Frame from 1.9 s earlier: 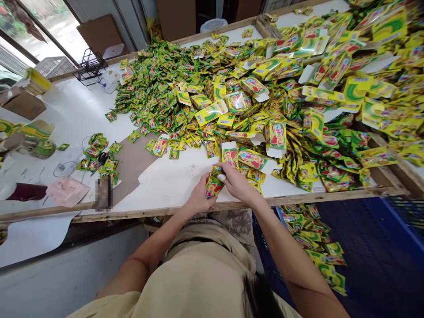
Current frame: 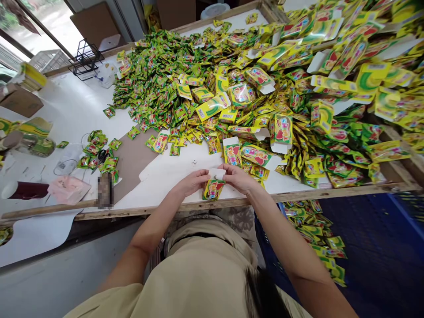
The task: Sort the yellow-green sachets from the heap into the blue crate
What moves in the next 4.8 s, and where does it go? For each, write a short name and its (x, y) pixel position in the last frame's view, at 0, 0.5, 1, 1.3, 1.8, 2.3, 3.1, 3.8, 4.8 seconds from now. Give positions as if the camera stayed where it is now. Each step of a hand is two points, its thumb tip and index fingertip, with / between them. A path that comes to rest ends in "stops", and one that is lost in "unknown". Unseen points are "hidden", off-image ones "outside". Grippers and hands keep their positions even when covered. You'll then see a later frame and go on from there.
bunch of yellow-green sachets: hidden hidden hidden hidden hidden hidden (190, 167) (194, 173) (205, 166)
left hand: (212, 177)/(214, 174) (208, 181)/(209, 177) (208, 178)/(206, 176) (209, 181)/(207, 178) (205, 183)/(205, 181) (187, 159)/(180, 147) (194, 171)/(188, 162) (201, 172)/(194, 173) (200, 161)/(206, 162)
right hand: (216, 178)/(217, 173) (218, 177)/(214, 177) (212, 178)/(211, 177) (213, 179)/(212, 177) (213, 181)/(209, 179) (279, 195)/(275, 191) (199, 168)/(193, 167) (201, 180)/(203, 172) (207, 167)/(216, 171)

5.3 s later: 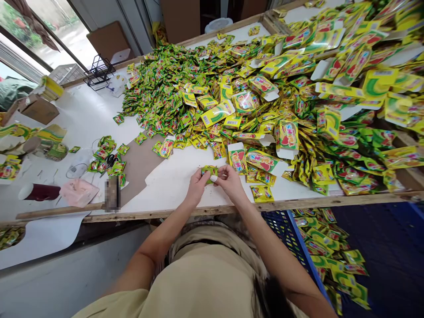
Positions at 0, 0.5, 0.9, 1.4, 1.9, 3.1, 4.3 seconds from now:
small yellow-green carton: (166, 148) (166, 148) (166, 148) (166, 148) (166, 148) (210, 183) (213, 194)
bunch of yellow-green sachets: (209, 173) (211, 172) (209, 171) (212, 172) (217, 176) (223, 175) (212, 182)
left hand: (211, 173)/(212, 170) (203, 167)/(207, 163) (199, 165)/(201, 159) (202, 169)/(203, 161) (208, 172)/(213, 169) (214, 189)/(211, 172) (221, 186)/(213, 179)
right hand: (209, 178)/(218, 173) (219, 168)/(220, 172) (218, 172)/(220, 175) (210, 177)/(217, 172) (210, 177)/(213, 171) (225, 176)/(223, 172) (227, 181)/(215, 182)

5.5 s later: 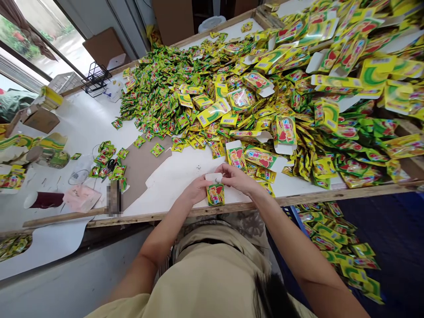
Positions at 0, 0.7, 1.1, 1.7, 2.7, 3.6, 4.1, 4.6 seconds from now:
bunch of yellow-green sachets: hidden hidden hidden hidden (211, 160) (203, 171) (206, 175) (209, 173)
left hand: (217, 183)/(220, 175) (215, 184)/(213, 180) (215, 186)/(214, 181) (214, 188)/(215, 183) (193, 161)/(194, 161) (189, 162)/(192, 163) (206, 168)/(204, 171) (213, 172)/(208, 169)
right hand: (217, 180)/(218, 176) (216, 183)/(216, 180) (219, 183)/(218, 182) (218, 184)/(217, 182) (216, 167)/(211, 158) (211, 168)/(207, 165) (213, 167)/(214, 172) (220, 168)/(218, 165)

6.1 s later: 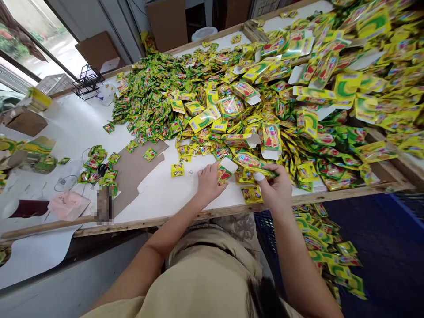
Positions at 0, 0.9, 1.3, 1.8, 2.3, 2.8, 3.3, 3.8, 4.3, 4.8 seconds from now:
small yellow-green carton: (224, 173) (214, 186) (212, 192) (209, 195) (210, 197) (209, 195) (211, 197) (208, 199) stops
bunch of yellow-green sachets: (262, 173) (221, 176) (216, 178) (212, 184) hidden hidden hidden hidden hidden hidden
left hand: (227, 183)/(220, 162) (219, 194)/(211, 175) (220, 195)/(211, 180) (218, 194)/(213, 185) (209, 187)/(212, 183) (204, 185)/(208, 183) (201, 186)/(201, 183) (202, 189)/(201, 187) (201, 196)/(202, 188) (201, 194)/(203, 189)
right hand: (253, 173)/(258, 168) (220, 175)/(219, 171) (223, 174)/(213, 170) (224, 182)/(209, 178) (213, 184)/(210, 180) (206, 184)/(199, 181) (209, 190)/(199, 184) (207, 189)/(204, 187) (210, 192)/(202, 186) (215, 190)/(206, 187)

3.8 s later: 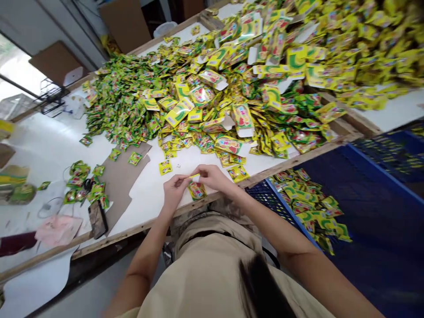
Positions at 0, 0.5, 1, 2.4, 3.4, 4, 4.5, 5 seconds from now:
small yellow-green carton: (229, 144) (229, 144) (229, 144) (229, 144) (229, 144) (230, 151) (201, 175) (201, 179)
yellow sachet: (166, 167) (166, 167) (166, 167) (181, 167) hidden hidden hidden hidden
bunch of yellow-green sachets: hidden hidden hidden (191, 169) (197, 179) (254, 167) (231, 164) (210, 169)
left hand: (190, 180)/(188, 179) (191, 187)/(190, 180) (190, 186)/(191, 180) (183, 167)/(185, 165) (201, 188)/(199, 175) (226, 161)/(232, 146) (207, 181)/(198, 167) (208, 183)/(198, 171)
right hand: (195, 180)/(191, 178) (198, 181)/(190, 178) (202, 178)/(193, 178) (192, 172)/(194, 167) (205, 181)/(199, 169) (252, 163)/(250, 162) (236, 160)/(236, 157) (213, 167)/(212, 165)

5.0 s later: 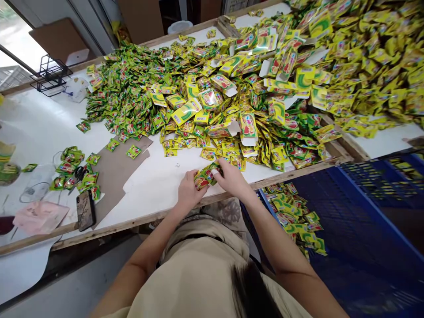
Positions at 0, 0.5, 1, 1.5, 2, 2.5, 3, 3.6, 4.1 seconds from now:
small yellow-green carton: (201, 180) (201, 178) (202, 179) (201, 181) (203, 180) (197, 186) (197, 188) stops
left hand: (207, 185)/(198, 172) (209, 186)/(200, 172) (210, 184)/(199, 172) (210, 186)/(199, 174) (211, 187)/(199, 174) (204, 182)/(197, 175) (198, 183)/(200, 176) (194, 177)/(194, 176) (194, 181)/(193, 178)
right hand: (214, 170)/(213, 168) (209, 165)/(204, 160) (207, 169)/(207, 167) (205, 171)/(202, 164) (208, 170)/(201, 169) (205, 179)/(198, 177) (200, 179)/(196, 171) (197, 178)/(188, 172) (195, 181)/(193, 180)

